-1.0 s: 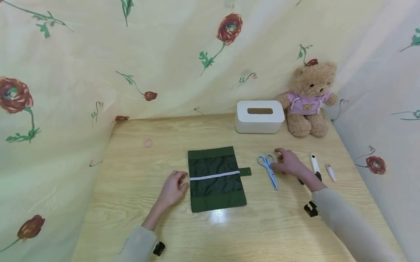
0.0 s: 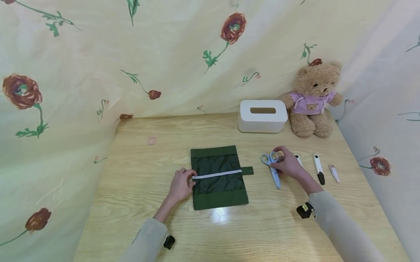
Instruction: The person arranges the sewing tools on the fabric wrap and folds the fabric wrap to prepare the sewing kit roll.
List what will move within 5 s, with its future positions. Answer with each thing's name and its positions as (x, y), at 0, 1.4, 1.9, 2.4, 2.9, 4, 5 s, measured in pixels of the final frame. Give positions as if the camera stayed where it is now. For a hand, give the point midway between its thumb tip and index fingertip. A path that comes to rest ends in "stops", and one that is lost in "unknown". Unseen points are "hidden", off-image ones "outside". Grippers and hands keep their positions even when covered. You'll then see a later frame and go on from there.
light blue scissors: (273, 168) (209, 155) (199, 157) (197, 162) (197, 168) (197, 174) (199, 176)
left hand: (202, 180) (201, 179) (201, 178) (201, 178) (200, 179) (203, 194) (202, 187)
right hand: (278, 158) (217, 146) (205, 148) (203, 154) (202, 159) (204, 165) (242, 151)

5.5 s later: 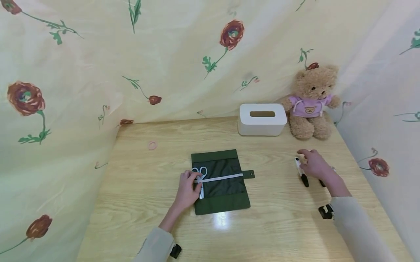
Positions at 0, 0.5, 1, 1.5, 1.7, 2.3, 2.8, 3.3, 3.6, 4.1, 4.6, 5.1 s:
white thread snips with black cap: (302, 172) (302, 172) (298, 172) (294, 170) (286, 168) (247, 162) (225, 160) (215, 160) (210, 161) (209, 165) (210, 169) (209, 173)
right hand: (304, 159) (306, 166) (301, 166) (297, 163) (289, 160) (252, 155) (231, 153) (221, 153) (217, 154) (216, 158) (215, 161) (216, 165)

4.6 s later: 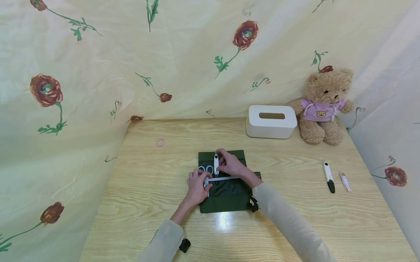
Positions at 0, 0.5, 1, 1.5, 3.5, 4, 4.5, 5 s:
white thread snips with black cap: (217, 169) (216, 173) (215, 180) stops
white thread snips with black cap: (329, 177) (329, 177) (329, 177) (329, 177) (326, 178) (316, 176) (280, 169) (243, 162)
left hand: (219, 181) (219, 181) (219, 181) (219, 182) (223, 178) (228, 180) stops
right hand: (223, 161) (223, 165) (225, 168) (225, 169) (331, 169) (319, 166) (286, 158) (250, 153)

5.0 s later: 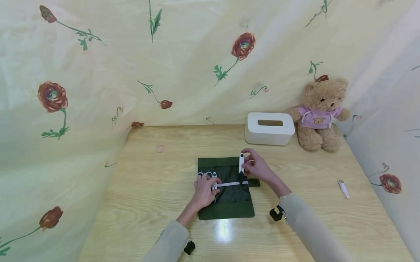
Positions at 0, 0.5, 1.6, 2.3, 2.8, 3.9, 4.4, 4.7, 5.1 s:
white thread snips with black cap: (241, 167) (226, 165) (223, 180) (223, 185) stops
small pale pink sewing tool: (344, 189) (344, 189) (344, 189) (344, 189) (344, 189) (344, 189) (343, 189) (333, 185) (321, 181)
right hand: (249, 159) (234, 158) (230, 167) (230, 171) (230, 171) (356, 175) (347, 180) unknown

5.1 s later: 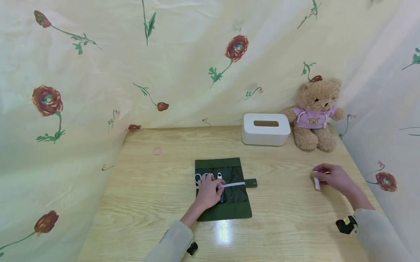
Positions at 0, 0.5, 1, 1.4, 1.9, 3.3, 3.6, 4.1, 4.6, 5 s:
small pale pink sewing tool: (316, 180) (267, 175) (242, 172) (230, 175) (229, 178) (231, 186) (232, 186) (232, 181) stops
left hand: (231, 187) (231, 186) (230, 187) (230, 187) (230, 187) (231, 187) (231, 187) (228, 178) (234, 169) (233, 169)
right hand: (320, 173) (274, 166) (248, 166) (236, 168) (234, 170) (233, 179) (233, 180) (234, 187) (223, 226) (224, 229)

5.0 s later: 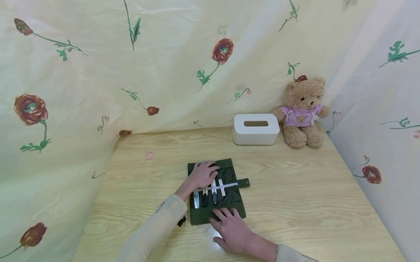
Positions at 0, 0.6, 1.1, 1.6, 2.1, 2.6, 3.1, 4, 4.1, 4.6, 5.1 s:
light blue scissors: (196, 193) (196, 193) (196, 193) (196, 193) (196, 193) (218, 206) (217, 200) (211, 185) stops
left hand: (225, 170) (212, 172) (204, 182) (203, 193) (204, 206) (207, 207) (202, 198) (213, 198) (216, 204) (213, 202) (205, 199)
right hand: (217, 229) (234, 228) (248, 212) (254, 202) (252, 200) (249, 200) (249, 194) (248, 183) (246, 183) (243, 192) (244, 190)

